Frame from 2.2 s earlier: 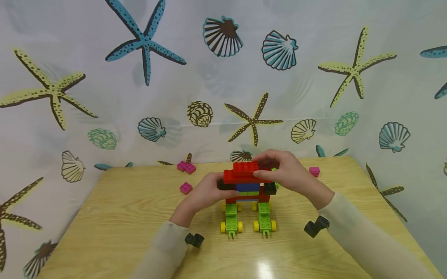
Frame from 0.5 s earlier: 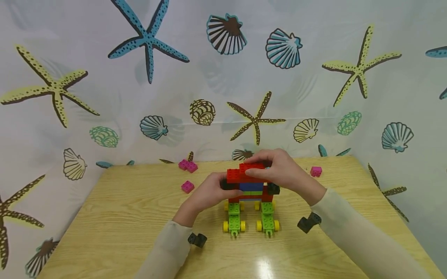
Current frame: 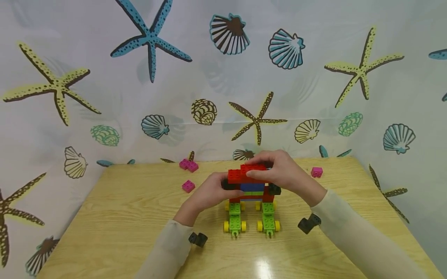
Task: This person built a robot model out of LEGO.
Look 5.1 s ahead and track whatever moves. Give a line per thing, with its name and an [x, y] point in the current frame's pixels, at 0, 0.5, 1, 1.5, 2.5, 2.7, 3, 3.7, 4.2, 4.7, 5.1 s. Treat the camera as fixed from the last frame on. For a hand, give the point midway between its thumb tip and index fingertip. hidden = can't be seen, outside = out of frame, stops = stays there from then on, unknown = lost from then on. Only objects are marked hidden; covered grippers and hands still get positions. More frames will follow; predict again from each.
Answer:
left hand: [232, 181] [232, 181] [232, 181] [233, 181] [232, 181] [233, 181] [237, 182] [201, 178] [177, 176] [181, 181] [181, 180]
right hand: [233, 166] [235, 166] [235, 167] [241, 167] [241, 167] [241, 166] [231, 166] [224, 174] stops

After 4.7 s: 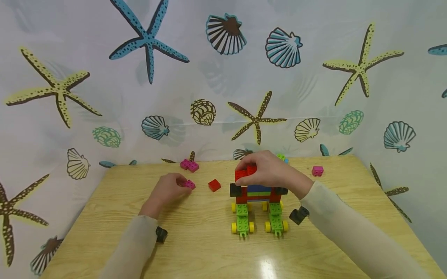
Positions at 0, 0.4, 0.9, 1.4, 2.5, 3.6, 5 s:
pink square LEGO brick: [189, 185] [190, 185] [202, 176] [217, 169] [233, 172] stops
left hand: [182, 181] [182, 180] [194, 172] [207, 167] [221, 169] [222, 170] [183, 160]

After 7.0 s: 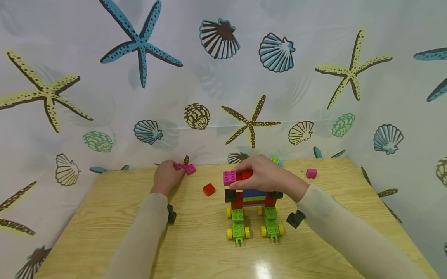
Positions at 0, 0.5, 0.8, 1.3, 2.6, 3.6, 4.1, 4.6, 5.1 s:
pink square LEGO brick: [179, 167] [179, 167] [184, 161] [205, 159] [222, 172] [223, 173] [223, 174] stops
left hand: [174, 168] [173, 167] [176, 160] [194, 158] [210, 170] [210, 171] [210, 172] [213, 171] [228, 175]
right hand: [219, 179] [220, 179] [219, 180] [219, 180] [217, 181] [217, 180] [217, 180] [223, 174] [237, 175]

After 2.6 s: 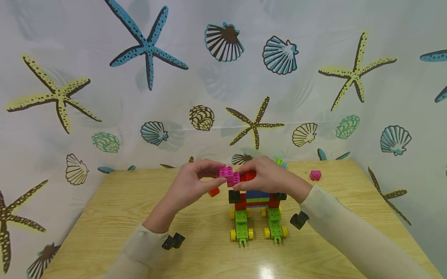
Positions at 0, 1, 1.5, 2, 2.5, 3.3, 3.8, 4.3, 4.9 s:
multicolored LEGO robot model on wheels: [258, 203] [258, 203] [258, 203] [258, 202] [258, 203] [260, 203] [260, 203] [258, 203] [219, 201]
long red LEGO brick: [251, 175] [251, 175] [251, 175] [254, 174] [259, 176] [264, 177] [271, 179] [269, 178] [224, 176]
pink square LEGO brick: [226, 172] [226, 172] [226, 174] [226, 174] [227, 177] [227, 176] [226, 175] [226, 175] [181, 177]
left hand: [215, 170] [215, 171] [215, 172] [217, 171] [231, 175] [254, 175] [263, 179] [261, 179] [223, 177]
right hand: [221, 181] [221, 180] [221, 180] [227, 174] [240, 176] [262, 177] [262, 177] [263, 178] [282, 170]

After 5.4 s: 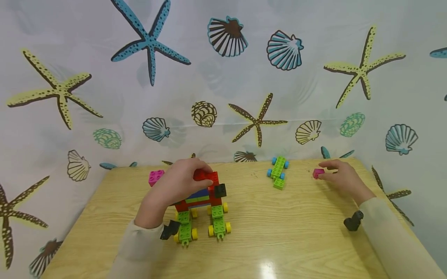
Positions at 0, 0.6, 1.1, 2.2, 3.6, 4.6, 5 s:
multicolored LEGO robot model on wheels: [198, 201] [199, 200] [198, 200] [198, 199] [194, 201] [106, 230] [105, 229]
long red LEGO brick: [200, 175] [200, 175] [200, 174] [201, 174] [196, 176] [97, 202] [96, 203]
pink square LEGO brick: [156, 177] [156, 177] [156, 177] [156, 177] [150, 179] [32, 225] [30, 226]
pink square LEGO brick: [318, 174] [317, 172] [315, 167] [221, 169] [213, 172] [120, 192] [119, 193]
left hand: [202, 175] [202, 175] [202, 175] [202, 175] [197, 176] [114, 193] [114, 194]
right hand: [297, 167] [294, 168] [290, 165] [208, 168] [204, 167] [186, 167] [186, 164]

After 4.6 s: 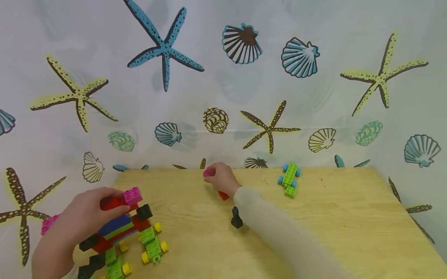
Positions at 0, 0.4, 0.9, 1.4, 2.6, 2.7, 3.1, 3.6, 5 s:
multicolored LEGO robot model on wheels: [117, 232] [117, 231] [117, 231] [116, 231] [217, 213] [226, 214] [244, 214] stops
long red LEGO brick: [110, 204] [109, 204] [109, 204] [109, 203] [222, 188] [233, 188] [252, 188] stops
pink square LEGO brick: [49, 225] [47, 225] [48, 226] [48, 225] [176, 187] [187, 187] [206, 185] stops
pink square LEGO brick: [133, 195] [132, 197] [132, 197] [132, 196] [239, 186] [249, 187] [269, 188] stops
pink square LEGO brick: [208, 174] [206, 173] [206, 176] [208, 178] [259, 183] [266, 178] [280, 175] [279, 181] [280, 182]
left hand: [126, 196] [126, 197] [126, 196] [126, 196] [222, 186] [231, 186] [252, 186] stops
right hand: [196, 171] [195, 168] [195, 174] [197, 175] [244, 175] [250, 173] [263, 171] [262, 175] [261, 179]

